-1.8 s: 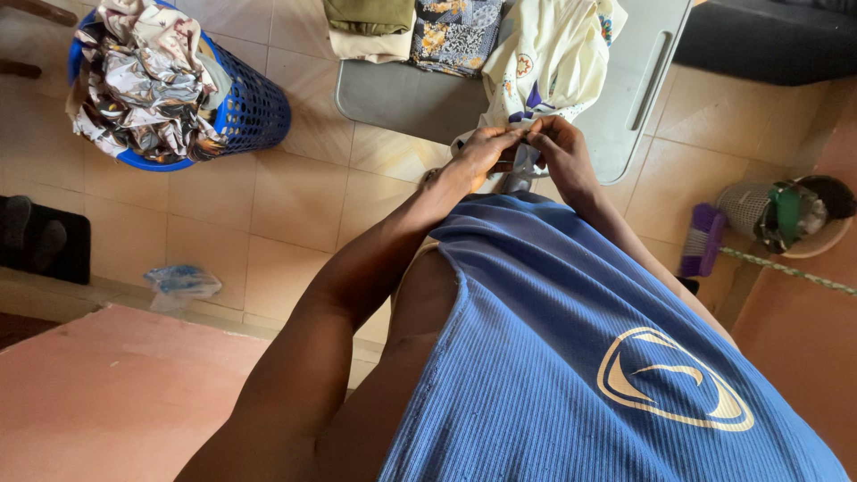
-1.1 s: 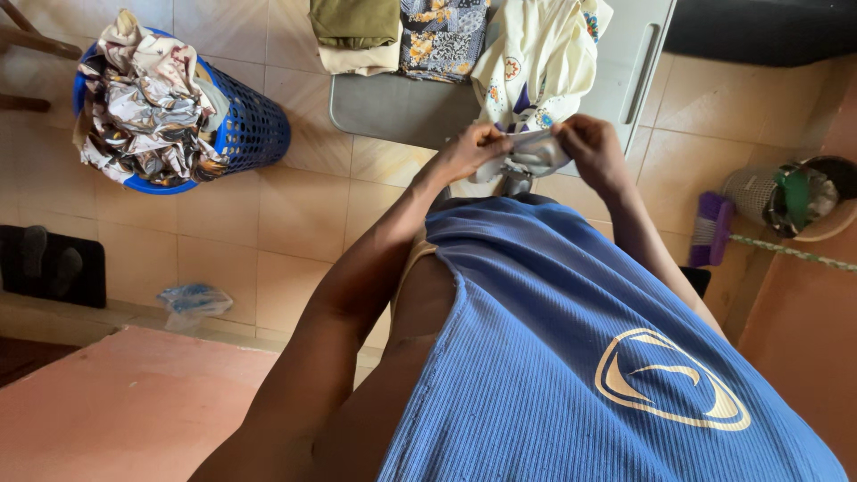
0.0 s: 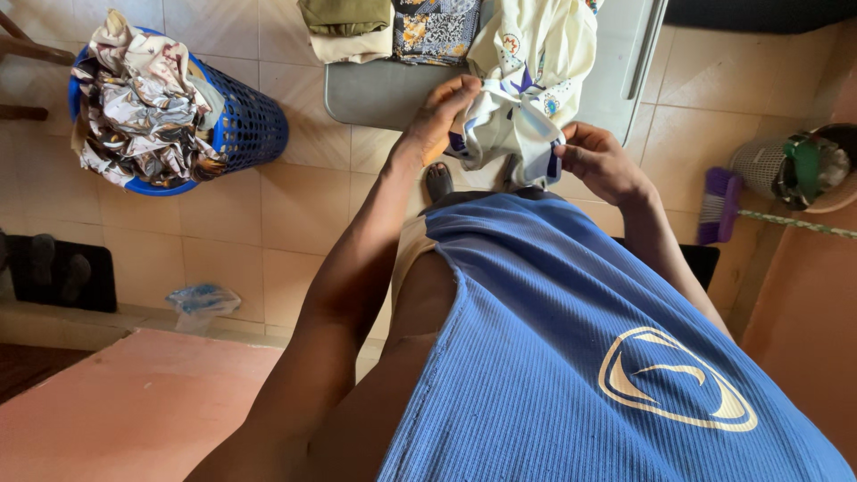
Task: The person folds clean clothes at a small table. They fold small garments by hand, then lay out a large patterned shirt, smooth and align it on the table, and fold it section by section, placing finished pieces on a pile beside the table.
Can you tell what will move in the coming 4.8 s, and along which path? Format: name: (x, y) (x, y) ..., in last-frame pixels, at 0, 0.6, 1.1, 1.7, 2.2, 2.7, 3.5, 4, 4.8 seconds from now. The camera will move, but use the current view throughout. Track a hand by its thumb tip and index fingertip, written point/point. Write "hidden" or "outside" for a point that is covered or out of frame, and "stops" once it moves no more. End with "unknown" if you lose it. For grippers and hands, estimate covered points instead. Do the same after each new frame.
left hand: (474, 85)/(483, 91) (522, 131)/(520, 133) (531, 135)/(526, 138) (527, 133)/(525, 134) (518, 130)/(519, 135) (508, 127)/(514, 133) (482, 113)/(485, 123) (515, 142)/(509, 134) (485, 102)/(482, 101)
right hand: (563, 146)/(555, 144) (538, 137)/(541, 131) (537, 144)/(538, 139) (537, 137)/(538, 134) (524, 142)/(529, 133) (517, 128)/(517, 128) (521, 157)/(522, 165) (573, 125)/(564, 119) (585, 156)/(585, 153)

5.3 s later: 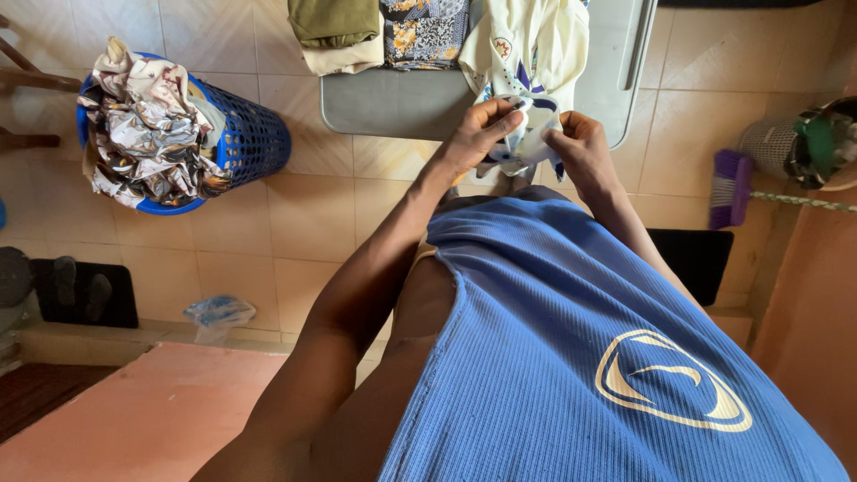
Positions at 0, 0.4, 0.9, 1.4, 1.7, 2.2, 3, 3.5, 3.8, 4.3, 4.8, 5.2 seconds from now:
cream shirt with colorful mandala print: (526, 70) (523, 70) (519, 68) (520, 71) (522, 71) (523, 70) (522, 70) (519, 68) (520, 67) (522, 77) (516, 86) (505, 77)
left hand: (518, 117)/(524, 117) (518, 129)/(510, 128) (516, 126)/(515, 126) (517, 132)/(515, 130) (519, 137)/(518, 135) (518, 131)/(523, 135) (513, 131)/(521, 135) (518, 123)/(524, 128) (494, 107)/(500, 110) (494, 134)/(501, 121) (543, 186)/(565, 167) (484, 86)/(485, 96)
right hand: (544, 132)/(544, 133) (544, 121)/(546, 120) (525, 126)/(525, 125) (536, 131)/(528, 128) (530, 138)/(530, 135) (524, 141)/(529, 132) (522, 143)/(526, 128) (528, 123)/(531, 122) (516, 142)/(523, 150) (581, 103)/(566, 122) (535, 125)/(524, 116) (504, 163)/(490, 149)

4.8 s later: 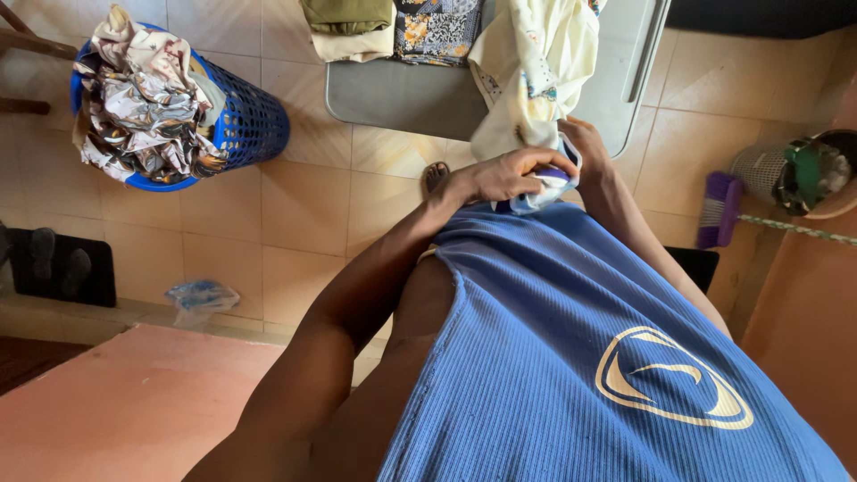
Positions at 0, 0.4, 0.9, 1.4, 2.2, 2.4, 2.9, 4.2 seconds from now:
cream shirt with colorful mandala print: (530, 86) (519, 77) (504, 101) (533, 112) (518, 122) (539, 114) (532, 113) (517, 138)
left hand: (550, 187)/(573, 170) (497, 85)/(497, 95) (462, 90)/(482, 85) (541, 186)/(550, 185) (493, 118)/(482, 110) (500, 125)/(504, 130) (496, 116)/(496, 119) (487, 160)/(484, 147)
right hand: (545, 127)/(535, 117) (512, 162)/(499, 148) (523, 137)/(523, 146) (555, 98)/(529, 101) (542, 112)/(533, 85) (607, 86)/(605, 74) (531, 152)/(518, 138) (553, 115)/(562, 93)

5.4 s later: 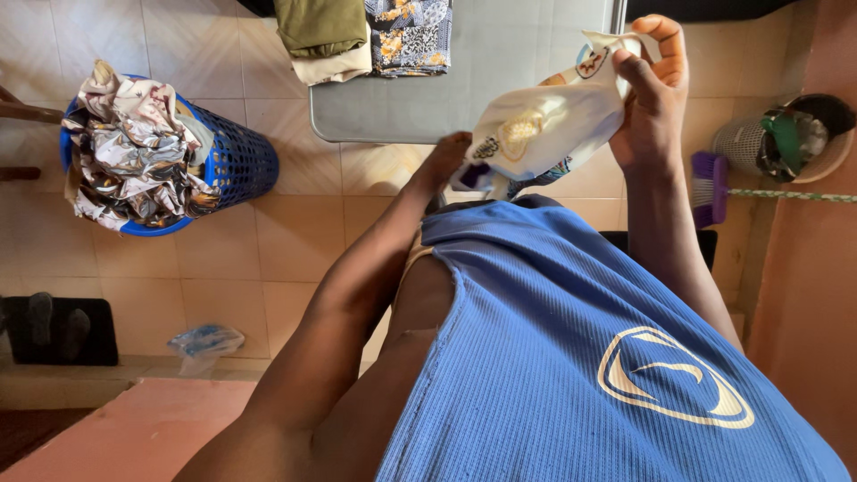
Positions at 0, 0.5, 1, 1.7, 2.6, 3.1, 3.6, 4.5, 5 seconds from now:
cream shirt with colorful mandala print: (542, 127) (547, 131) (539, 141) (515, 158) (471, 145) (484, 156) (422, 152) (447, 94) (483, 22)
left hand: (472, 141)/(481, 143) (455, 132)/(448, 138) (539, 110)/(543, 113) (531, 138)/(523, 127) (470, 113)/(455, 124) (401, 204)/(395, 164) (329, 167)/(334, 154) (240, 40)/(249, 21) unknown
right hand: (621, 54)/(640, 31) (621, 70)/(615, 43) (569, 87)/(577, 51) (525, 113)/(525, 89) (515, 152)/(513, 139) (555, 102)/(542, 108) (497, 131)/(494, 129) (695, 75)/(697, 75) outside

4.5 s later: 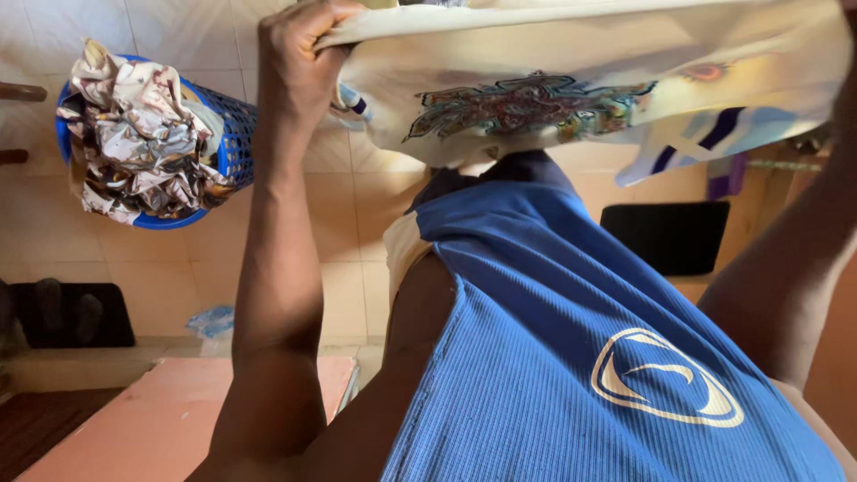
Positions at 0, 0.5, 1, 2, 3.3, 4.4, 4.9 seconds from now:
cream shirt with colorful mandala print: (549, 83) outside outside (535, 1) (531, 7) (544, 0) outside
right hand: (809, 56)/(808, 55) outside outside (634, 81)/(635, 93) (674, 78)/(667, 94) (664, 99)/(668, 109) (683, 86)/(676, 97)

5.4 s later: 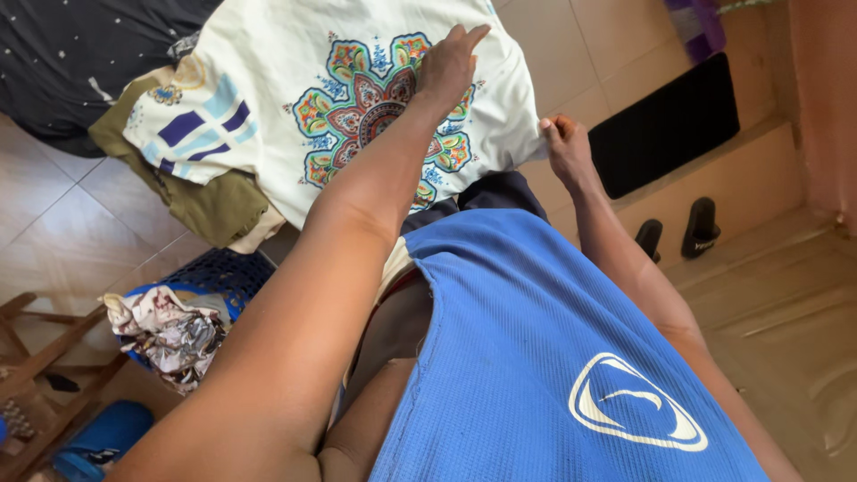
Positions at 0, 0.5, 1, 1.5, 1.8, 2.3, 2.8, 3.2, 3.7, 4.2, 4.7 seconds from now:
cream shirt with colorful mandala print: (368, 87) (387, 100) (399, 108) (428, 150) (411, 188) (389, 165) (389, 150) (388, 149) (403, 165) (425, 132) (427, 150)
left hand: (473, 58)/(484, 32) (477, 37)/(473, 29) (396, 120)/(392, 115) (325, 223)/(324, 222) (295, 211)/(286, 212) (281, 214)/(278, 212) (301, 211)/(290, 208) (376, 254)/(351, 267) (391, 257)/(383, 263) (451, 260)/(442, 261) (421, 267)/(401, 271)
right hand: (544, 120)/(541, 133) (589, 128)/(584, 149) (550, 108)/(564, 88) (432, 100)/(441, 102) (330, 182)/(336, 178) (303, 190)/(310, 179) (270, 146)/(265, 133) (274, 130)/(277, 134) (297, 131)/(288, 119) (465, 78)/(467, 85) (389, 82)/(379, 65)

